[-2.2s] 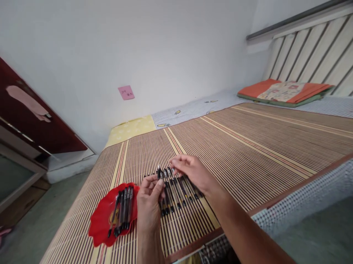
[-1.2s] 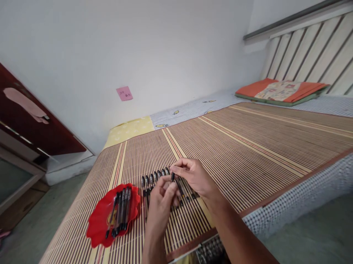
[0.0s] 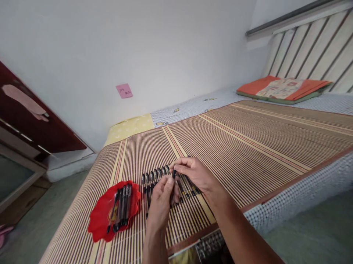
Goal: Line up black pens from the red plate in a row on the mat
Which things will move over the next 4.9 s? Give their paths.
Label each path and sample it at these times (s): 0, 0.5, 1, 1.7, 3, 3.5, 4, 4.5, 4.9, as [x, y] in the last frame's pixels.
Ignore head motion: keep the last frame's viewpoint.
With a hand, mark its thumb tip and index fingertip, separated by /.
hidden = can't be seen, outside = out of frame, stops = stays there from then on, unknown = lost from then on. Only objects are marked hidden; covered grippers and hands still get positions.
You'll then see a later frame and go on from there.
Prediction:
black pen: [173, 180] [174, 177] [194, 157] [166, 177] [204, 177] stops
left hand: [174, 176]/[176, 183] [177, 179]/[178, 188] [166, 180]/[170, 187] [165, 173]/[167, 186] [169, 175]/[172, 175] [178, 178]/[179, 179] stops
right hand: [172, 166]/[169, 168] [174, 166]/[171, 167] [201, 144]/[199, 145] [166, 163]/[165, 164] [196, 162]/[198, 166] [199, 166]/[202, 170] [199, 169]/[200, 170] [206, 171]/[201, 171] [203, 170]/[199, 172]

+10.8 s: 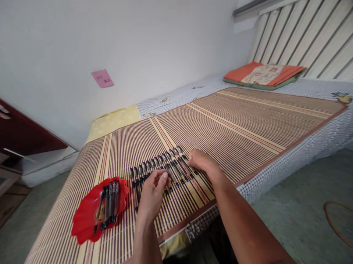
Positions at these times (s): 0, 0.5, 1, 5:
left hand: [168, 173]/[169, 174] [167, 172]/[169, 174] [165, 172]/[165, 184] unknown
right hand: [190, 164]/[192, 164] [190, 163]/[193, 165] [188, 146]/[192, 151] unknown

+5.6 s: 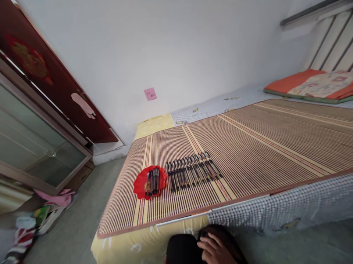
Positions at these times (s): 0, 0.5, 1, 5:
right hand: [204, 257]/[201, 258] [205, 252]/[199, 252] [207, 253]/[200, 254] [211, 151]/[210, 152]

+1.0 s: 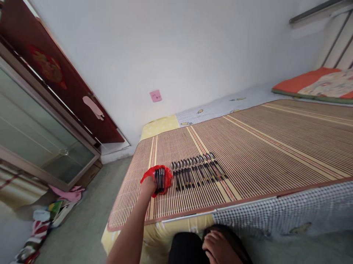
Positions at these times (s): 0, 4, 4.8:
right hand: [211, 253]/[204, 253] [215, 152]/[215, 153] [220, 150]/[218, 151]

